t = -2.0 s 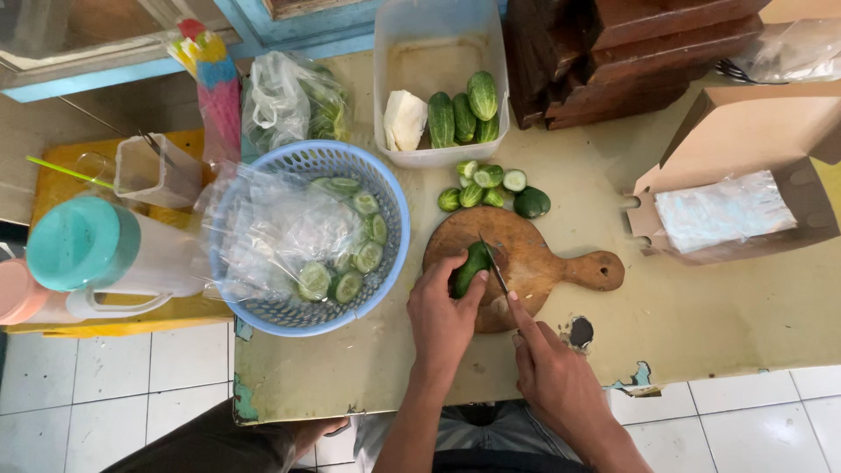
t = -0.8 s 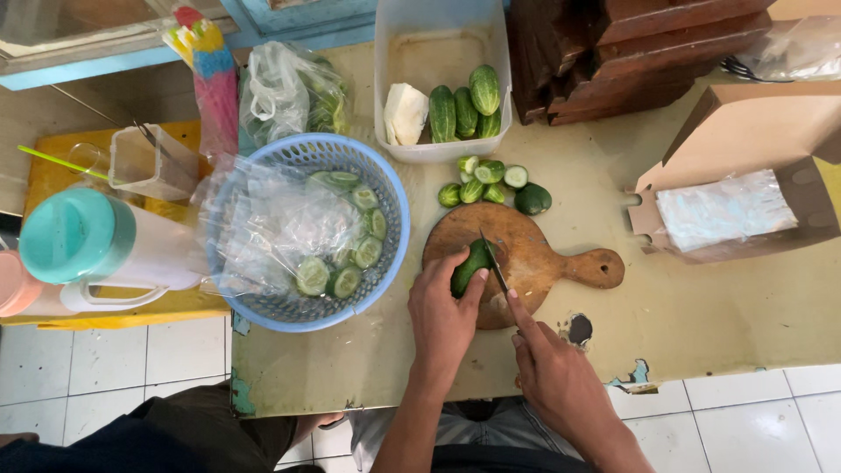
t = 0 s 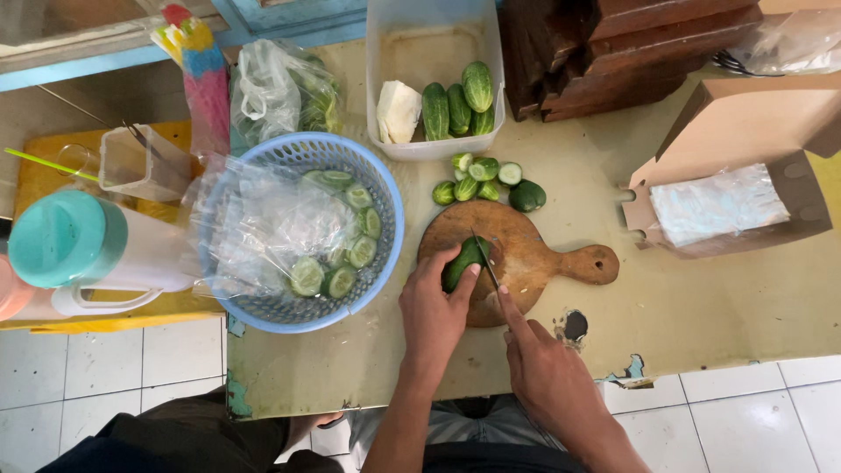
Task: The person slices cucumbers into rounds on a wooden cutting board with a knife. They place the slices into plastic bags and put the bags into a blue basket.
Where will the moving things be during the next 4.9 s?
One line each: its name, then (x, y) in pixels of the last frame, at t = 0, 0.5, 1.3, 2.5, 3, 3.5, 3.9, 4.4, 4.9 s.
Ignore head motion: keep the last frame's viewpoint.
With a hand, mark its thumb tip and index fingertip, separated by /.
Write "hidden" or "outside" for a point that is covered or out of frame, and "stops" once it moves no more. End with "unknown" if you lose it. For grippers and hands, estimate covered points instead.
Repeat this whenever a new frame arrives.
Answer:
black-handled kitchen knife: (501, 290) (503, 282) (501, 257) (544, 251) (518, 292) (524, 288) (521, 285) (520, 291) (518, 299)
partly cut cucumber: (463, 263) (468, 260) (458, 253) (465, 247) (475, 248) (480, 246) (479, 244) (478, 246) (477, 251)
small cucumber slice: hidden hidden (499, 228) (536, 190) (551, 191) stops
left hand: (474, 267)/(458, 251) (480, 262)/(464, 247) (470, 255)/(452, 239) (481, 249)/(462, 234) (486, 263)/(474, 236) (491, 260)/(478, 237) (492, 257)/(478, 234) (489, 257)/(477, 233) (486, 265)/(475, 238)
right hand: (508, 344)/(504, 283) (513, 340)/(509, 275) (511, 284)/(507, 240) (551, 276)/(548, 225) (528, 337)/(525, 283) (535, 335)/(531, 281) (533, 336)/(526, 279) (531, 344)/(525, 286) (528, 355)/(521, 294)

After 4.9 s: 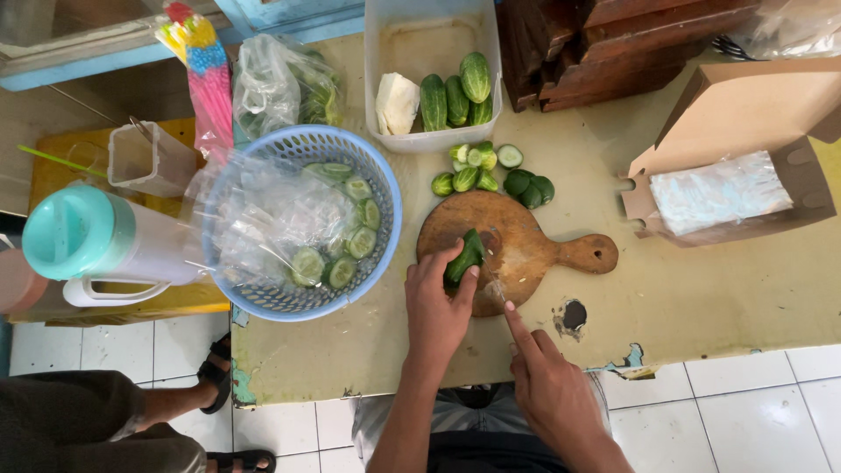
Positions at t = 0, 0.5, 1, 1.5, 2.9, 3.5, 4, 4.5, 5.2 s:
black-handled kitchen knife: (506, 304) (507, 308) (510, 310) (512, 307) (515, 304) (512, 293) (503, 263) (532, 292) (530, 301)
partly cut cucumber: (464, 258) (465, 263) (468, 264) (468, 263) (473, 264) (477, 266) stops
left hand: (473, 271)/(462, 244) (477, 278)/(463, 253) (480, 275)/(466, 251) (481, 273)/(467, 251) (485, 276)/(473, 250) (488, 275)/(476, 250) stops
right hand: (516, 360)/(509, 299) (517, 360)/(511, 303) (517, 360)/(513, 302) (519, 359)/(515, 301) (521, 357)/(515, 295) (523, 351)/(517, 286) (513, 317)/(507, 262) (539, 305)/(532, 256) (541, 351)/(534, 291)

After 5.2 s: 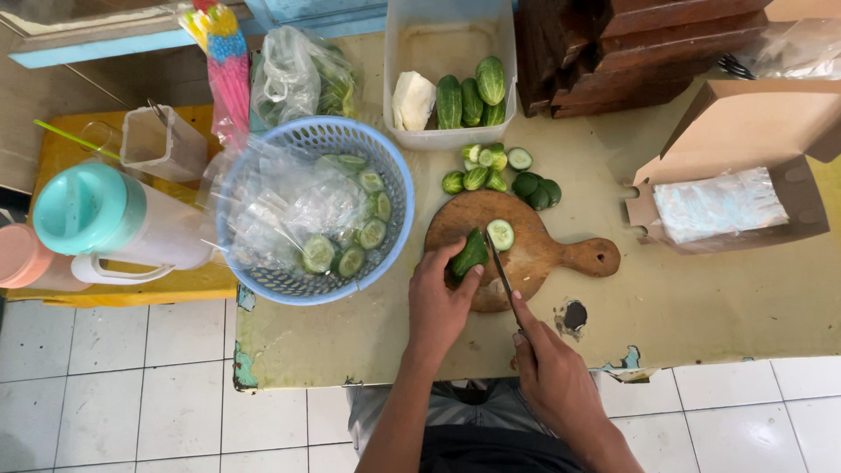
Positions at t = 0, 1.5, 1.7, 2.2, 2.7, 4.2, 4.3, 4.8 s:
black-handled kitchen knife: (511, 296) (507, 302) (506, 302) (505, 296) (505, 290) (526, 295) (531, 294) (562, 273)
left hand: (479, 268)/(465, 241) (483, 272)/(468, 244) (483, 270)/(468, 244) (484, 267)/(470, 240) (485, 266)/(471, 240) (492, 267)/(473, 241) (490, 261)/(472, 237) (503, 254)/(472, 222)
right hand: (519, 344)/(516, 286) (516, 354)/(513, 295) (516, 354)/(513, 295) (514, 346)/(512, 290) (513, 342)/(511, 281) (539, 305)/(527, 249) (545, 305)/(535, 250) (576, 290)/(569, 237)

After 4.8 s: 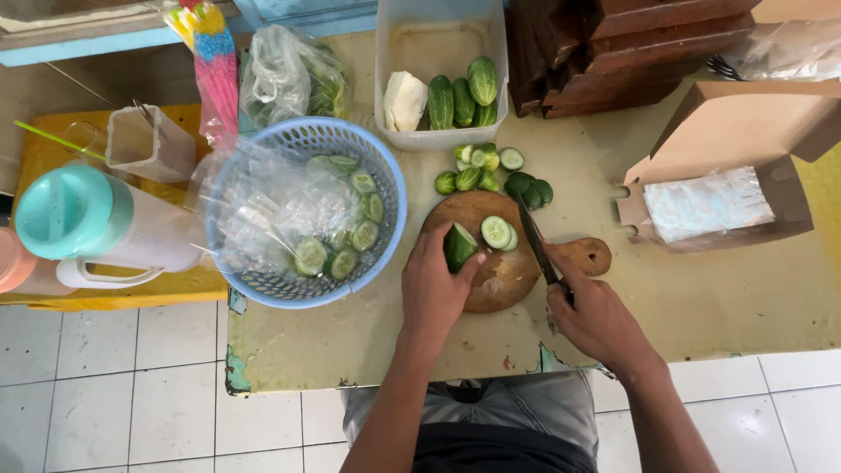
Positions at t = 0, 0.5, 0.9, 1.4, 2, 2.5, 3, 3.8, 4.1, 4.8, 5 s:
black-handled kitchen knife: (548, 272) (537, 275) (529, 283) (546, 277) (531, 243) (667, 296) stops
partly cut cucumber: (459, 248) (593, 284) stops
round cucumber slice: (506, 236) (504, 240) (502, 247) (500, 248) (495, 251) (555, 268) (617, 286) stops
round cucumber slice: (495, 231) (496, 235) (495, 243) (497, 245) (494, 249) (558, 268) (631, 290) stops
small clear plastic bag: hidden hidden hidden hidden hidden hidden hidden (720, 245) (645, 274) (616, 299) (605, 303)
left hand: (482, 257)/(451, 224) (498, 263)/(479, 228) (500, 269)/(479, 234) (507, 271)/(487, 229) (505, 272)/(483, 232) (523, 242)/(522, 233) (677, 280)/(680, 256) (699, 241)/(680, 237) (640, 272)/(623, 270) (607, 327)/(592, 323) (603, 324)/(588, 323)
right hand: (554, 293)/(548, 240) (541, 299)/(536, 241) (531, 305)/(532, 250) (545, 297)/(545, 261) (537, 274)/(533, 241) (611, 268)/(614, 272) (653, 301)/(662, 296) (702, 316)/(706, 314) (716, 322)/(720, 320) (610, 367)/(609, 323) (610, 362)/(605, 324)

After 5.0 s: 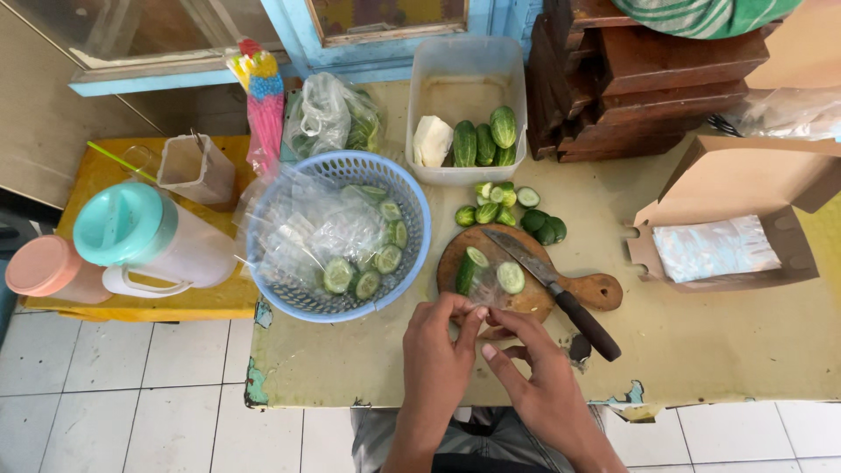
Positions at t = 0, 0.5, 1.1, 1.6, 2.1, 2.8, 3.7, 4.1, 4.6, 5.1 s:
small clear plastic bag: (486, 288) (487, 277) (476, 283) (476, 285) (494, 298) (501, 308) (502, 290) (504, 278) (516, 285) (517, 289)
left hand: (483, 310)/(470, 308) (504, 315)/(486, 319) (491, 314)/(490, 317) (493, 311)/(481, 306) (482, 322)/(471, 312) (489, 328)/(471, 315) (492, 264)/(515, 267) (477, 244)/(500, 243) (486, 251)/(510, 251) (487, 248)/(510, 249)
right hand: (487, 349)/(488, 311) (494, 341)/(489, 317) (492, 334)/(486, 317) (500, 315)/(507, 310) (505, 317)/(516, 304) (512, 311)/(527, 302) (529, 317)/(526, 300) (530, 322)/(539, 305) (517, 319)/(531, 277) (526, 326)/(527, 278)

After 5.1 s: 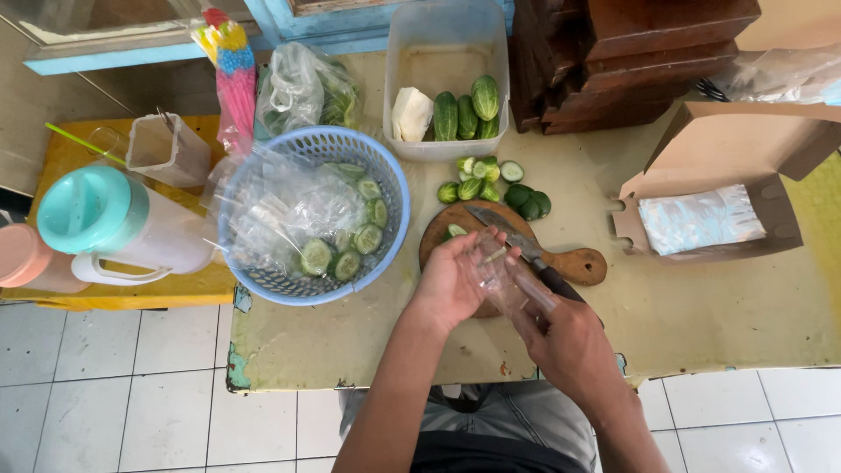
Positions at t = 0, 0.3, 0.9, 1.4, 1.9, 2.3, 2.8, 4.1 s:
round cucumber slice: (493, 258) (493, 258) (493, 258) (493, 258) (487, 249) (482, 252) (488, 255) (495, 279)
round cucumber slice: (493, 252) (493, 252) (493, 252) (493, 252) (481, 252) (476, 255) (483, 256) (494, 283)
small clear plastic bag: (502, 275) (500, 291) (504, 320) (438, 302) (438, 296) (442, 296) (448, 289) (482, 304)
left hand: (471, 232)/(496, 232) (462, 226)/(472, 225) (497, 368)/(495, 309) (461, 336)/(446, 296) (462, 328)/(454, 292) (462, 324)/(456, 290) (466, 319)/(461, 284) (489, 320)/(491, 299)
right hand: (511, 314)/(511, 263) (535, 339)/(520, 275) (519, 344)/(492, 315) (491, 256)/(508, 249) (485, 257)/(507, 241) (484, 260)/(495, 241) (501, 266)/(501, 241) (513, 284)/(517, 263)

